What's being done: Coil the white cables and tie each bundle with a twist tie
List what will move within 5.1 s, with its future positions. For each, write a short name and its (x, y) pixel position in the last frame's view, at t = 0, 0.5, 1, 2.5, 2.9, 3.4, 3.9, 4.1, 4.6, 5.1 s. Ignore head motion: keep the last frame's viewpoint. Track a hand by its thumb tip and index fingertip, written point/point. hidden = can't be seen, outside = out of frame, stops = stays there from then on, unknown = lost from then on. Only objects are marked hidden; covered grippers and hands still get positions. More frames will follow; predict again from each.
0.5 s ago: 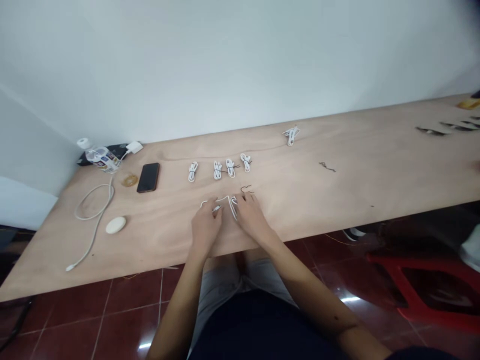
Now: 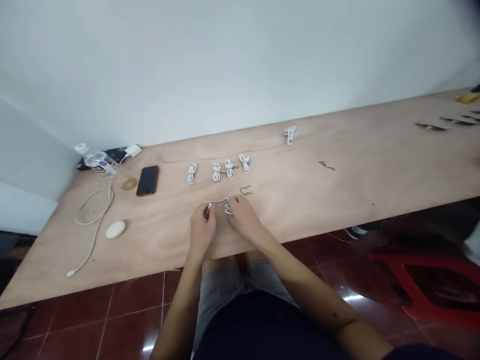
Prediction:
white cable: (224, 205) (226, 205) (242, 200) (248, 206) (247, 214) (244, 219) (242, 215) (243, 216) (239, 198) (226, 176)
left hand: (214, 205)/(218, 206) (190, 209)/(196, 215) (223, 209)/(224, 220) (241, 214)/(247, 210) (245, 218)/(249, 227) (241, 214)/(246, 218) (242, 203)/(249, 222) (247, 215)/(245, 221) (246, 199)/(235, 212) (228, 179)/(223, 192)
right hand: (234, 211)/(228, 207) (243, 207)/(238, 202) (231, 196)/(233, 192) (243, 196)/(232, 201) (241, 201)/(239, 202) (242, 202)/(246, 216) (243, 195)/(242, 208) (243, 196)/(236, 205) (241, 190)/(239, 197) (246, 191)/(246, 195)

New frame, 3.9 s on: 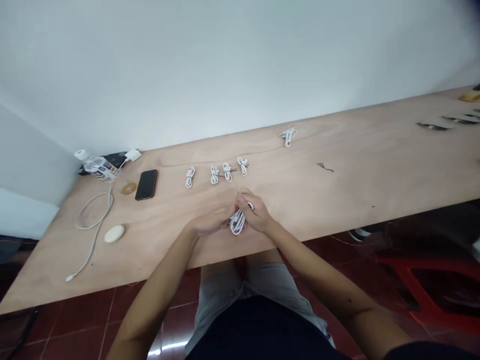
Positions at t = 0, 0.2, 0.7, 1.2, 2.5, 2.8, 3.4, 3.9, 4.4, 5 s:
white cable: (239, 220) (239, 221) (236, 202) (223, 180) (209, 179) (224, 185) (227, 181) (223, 178) (222, 181) (226, 178)
black twist tie: (242, 193) (242, 193) (241, 194) (241, 195) (227, 181) (231, 170) (233, 167) (227, 184) (226, 184) (230, 182)
left hand: (238, 208)/(245, 226) (242, 220)/(241, 226) (243, 203)/(232, 216) (225, 183)/(221, 196) (219, 182)/(213, 191) (231, 193)/(222, 199) (229, 183)/(226, 196) (221, 182)/(225, 192) (220, 182)/(218, 195) (226, 183)/(228, 188)
right hand: (239, 199)/(239, 212) (239, 201)/(233, 209) (238, 194)/(236, 201) (244, 195)/(244, 199) (228, 184)/(230, 188) (234, 173)/(234, 176) (235, 170)/(234, 173) (227, 187)/(227, 190) (224, 186)/(224, 183) (230, 185)/(231, 190)

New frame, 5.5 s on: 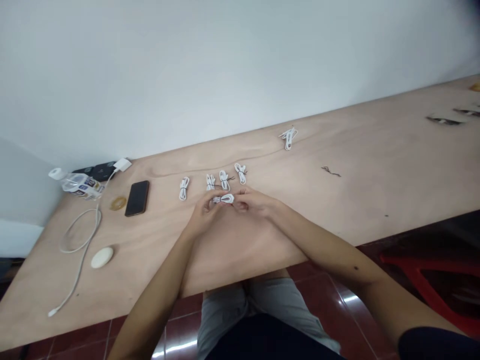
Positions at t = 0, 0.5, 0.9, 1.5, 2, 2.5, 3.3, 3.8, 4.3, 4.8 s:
white cable: (224, 199) (221, 195) (219, 197) (218, 195) (220, 199) (218, 199) (193, 183) (195, 184) (197, 185) (199, 186)
white cable: (210, 182) (210, 182) (210, 182) (210, 182) (210, 182) (210, 182) (210, 182) (210, 182) (207, 183) (212, 195)
black twist tie: (230, 202) (227, 198) (225, 197) (224, 195) (225, 199) (224, 197) (198, 183) hidden hidden hidden
black twist tie: (214, 185) (214, 185) (214, 185) (214, 185) (214, 185) (214, 185) (214, 185) (214, 185) (215, 185) (221, 197)
left hand: (225, 202)/(228, 198) (224, 200)/(224, 198) (222, 199)/(223, 196) (221, 200)/(222, 196) (224, 204)/(224, 200) (221, 200)/(222, 195) (197, 182)/(190, 176) (211, 181)/(207, 178) (212, 183)/(209, 178) (215, 196)/(211, 188)
right hand: (228, 201)/(232, 206) (227, 196)/(230, 204) (228, 199)/(224, 200) (226, 197)/(224, 200) (226, 200)/(226, 206) (225, 200)/(223, 199) (228, 187)/(234, 202) (230, 182)/(237, 197) (232, 183)/(232, 191) (228, 199)/(225, 199)

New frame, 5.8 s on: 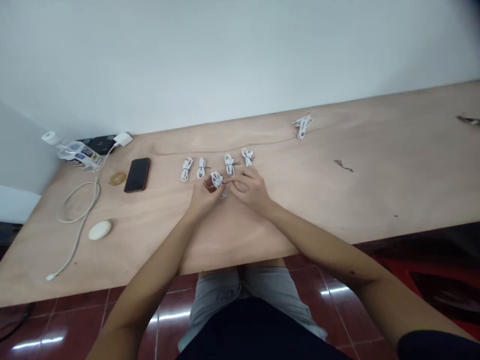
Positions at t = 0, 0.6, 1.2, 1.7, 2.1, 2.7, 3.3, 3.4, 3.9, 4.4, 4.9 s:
white cable: (219, 183) (216, 181) (228, 180) (238, 200) (230, 186) (228, 191) (227, 205) (229, 207) (231, 211) (231, 207) (232, 212)
black twist tie: (227, 182) (225, 181) (236, 179) (257, 189) (256, 188) (245, 189) (234, 189) stops
left hand: (227, 185)/(223, 179) (224, 182)/(219, 174) (230, 186)/(229, 171) (237, 207)/(236, 197) (228, 191)/(233, 181) (231, 200)/(235, 189) (212, 208)/(213, 205) (210, 208)/(212, 207) (217, 215)/(219, 215) (209, 209)/(214, 205) (136, 199)/(137, 200)
right hand: (232, 182)/(230, 184) (229, 186)/(232, 188) (239, 171)/(243, 175) (244, 174)/(246, 177) (247, 178)/(248, 179) (229, 199)/(228, 192) (242, 210)/(237, 202) (243, 210)/(238, 205) (255, 211)/(248, 209) (256, 206)/(249, 202) (269, 205)/(261, 208)

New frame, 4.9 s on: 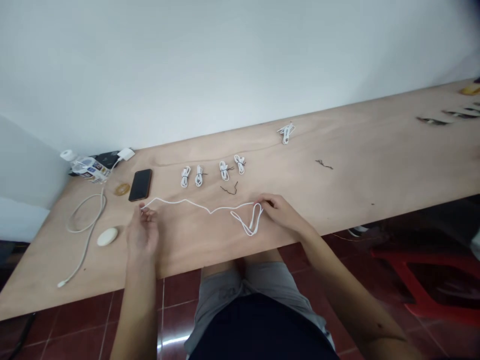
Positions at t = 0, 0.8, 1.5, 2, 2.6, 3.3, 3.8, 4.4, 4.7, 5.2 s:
left hand: (143, 205)/(143, 205) (162, 201)/(169, 209) (157, 203)/(166, 201) (175, 224)/(179, 213) (230, 226)/(236, 222) (231, 221)/(230, 214) (231, 225)/(230, 219) (232, 225)/(231, 222) (200, 216)/(198, 210) (213, 236)/(214, 224)
right hand: (261, 203)/(254, 206) (251, 199)/(248, 204) (290, 186)/(288, 185) (297, 187)/(294, 183) (248, 214)/(242, 221) (242, 212)/(232, 210) (238, 221)/(231, 217) (239, 222)/(233, 220) (247, 219)/(243, 214) (253, 217)/(252, 211)

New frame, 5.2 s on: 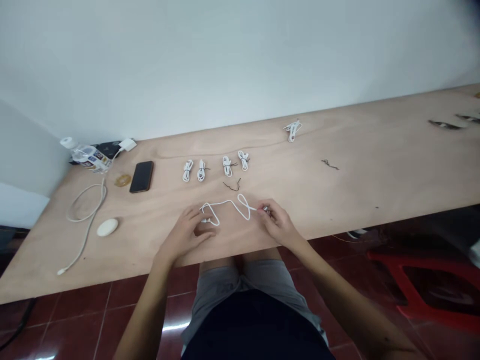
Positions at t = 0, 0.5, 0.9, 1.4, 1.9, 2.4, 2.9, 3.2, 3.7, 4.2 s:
white cable: (229, 207) (234, 224) (229, 217) (221, 211) (246, 202) (247, 205) (242, 209) (251, 206) (238, 219) (241, 192)
left hand: (213, 231)/(215, 220) (207, 212)/(206, 218) (203, 202)/(205, 210) (201, 197)/(208, 202) (195, 197)/(200, 206) (215, 204)/(220, 214) (203, 201)/(213, 205) (211, 205)/(221, 207) (234, 213)/(228, 207) (224, 184)/(234, 197)
right hand: (255, 214)/(253, 208) (247, 207)/(243, 212) (236, 210)/(235, 207) (223, 213)/(221, 217) (245, 208)/(267, 213) (236, 211)/(238, 206) (233, 210)/(238, 214) (250, 191)/(243, 195) (230, 200)/(224, 210) (233, 171)/(234, 187)

